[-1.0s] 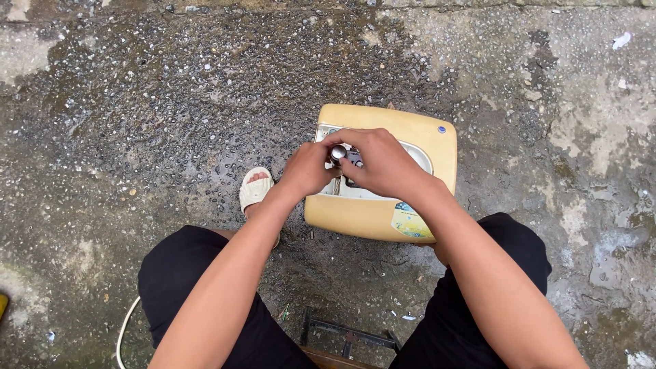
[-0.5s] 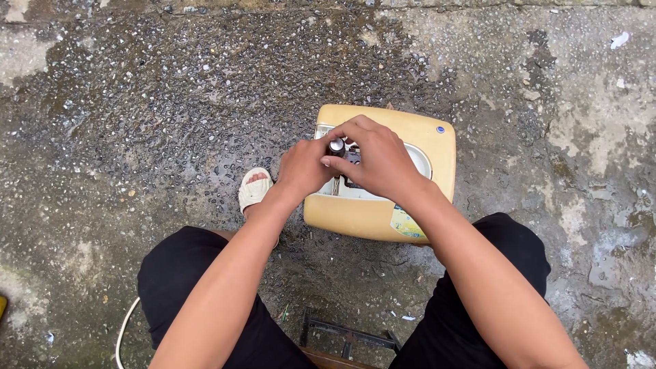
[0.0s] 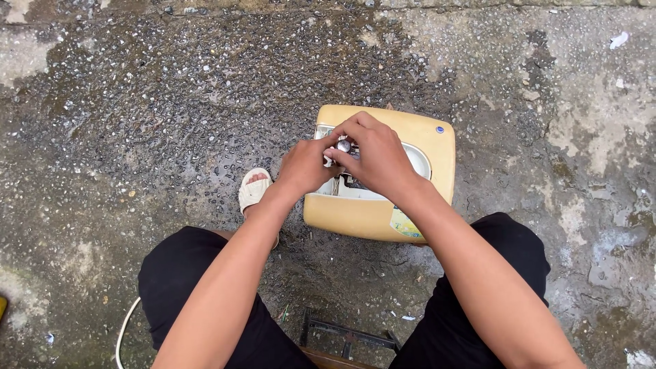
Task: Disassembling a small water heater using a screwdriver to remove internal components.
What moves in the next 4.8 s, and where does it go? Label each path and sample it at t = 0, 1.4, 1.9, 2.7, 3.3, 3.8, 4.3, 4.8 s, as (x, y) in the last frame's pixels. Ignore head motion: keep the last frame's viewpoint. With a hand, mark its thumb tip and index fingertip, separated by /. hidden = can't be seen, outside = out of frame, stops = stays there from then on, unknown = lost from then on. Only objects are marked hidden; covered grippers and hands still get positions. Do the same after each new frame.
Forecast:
black and orange screwdriver: (342, 149) (339, 154) (340, 152) (344, 145) (336, 134) (300, 81) (323, 102) (347, 113)
left hand: (338, 169)/(339, 150) (337, 170)/(336, 158) (340, 169)/(335, 154) (343, 166)/(336, 155) (345, 149)/(339, 140) (326, 87)/(322, 90) (344, 113)/(340, 112) (364, 123)/(359, 121)
right hand: (334, 155)/(333, 141) (338, 161)/(326, 146) (338, 165)/(331, 134) (343, 153)/(342, 134) (367, 146)/(364, 126) (385, 153)/(379, 155) (510, 267)/(505, 260) (516, 280)/(507, 267)

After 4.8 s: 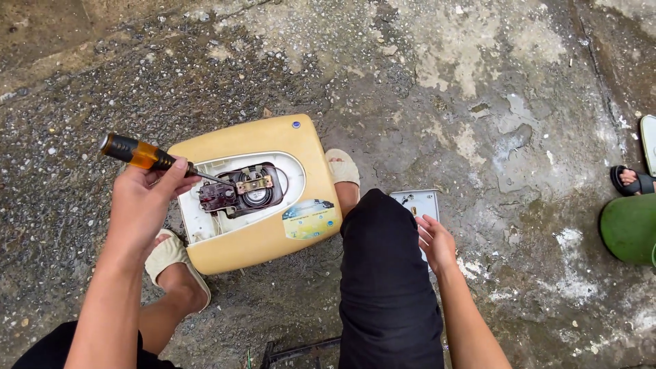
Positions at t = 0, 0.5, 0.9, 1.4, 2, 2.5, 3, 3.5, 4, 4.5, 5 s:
black and orange screwdriver: (159, 161) (161, 166) (162, 171) (176, 166) (190, 172) (184, 172) (182, 166) (182, 161) (179, 160) (173, 165) (172, 165)
left hand: (183, 163)/(182, 161) (178, 170)/(173, 165) (174, 172)/(170, 169) (189, 172)/(184, 169) (201, 181)/(192, 179) (199, 172)/(189, 182) (204, 190)/(184, 164) (189, 173)/(181, 153) (192, 176)/(183, 159) (188, 177)/(172, 167) (184, 175)/(167, 157)
right hand: (432, 226)/(423, 216) (341, 86)/(330, 78) (224, 144)/(210, 142) (235, 134)/(220, 135) (208, 158)/(197, 152) (183, 181)/(172, 146) (170, 173)/(164, 159) (172, 172)/(161, 152) (176, 169)/(158, 150) (165, 168)/(158, 162) (167, 175)/(162, 157)

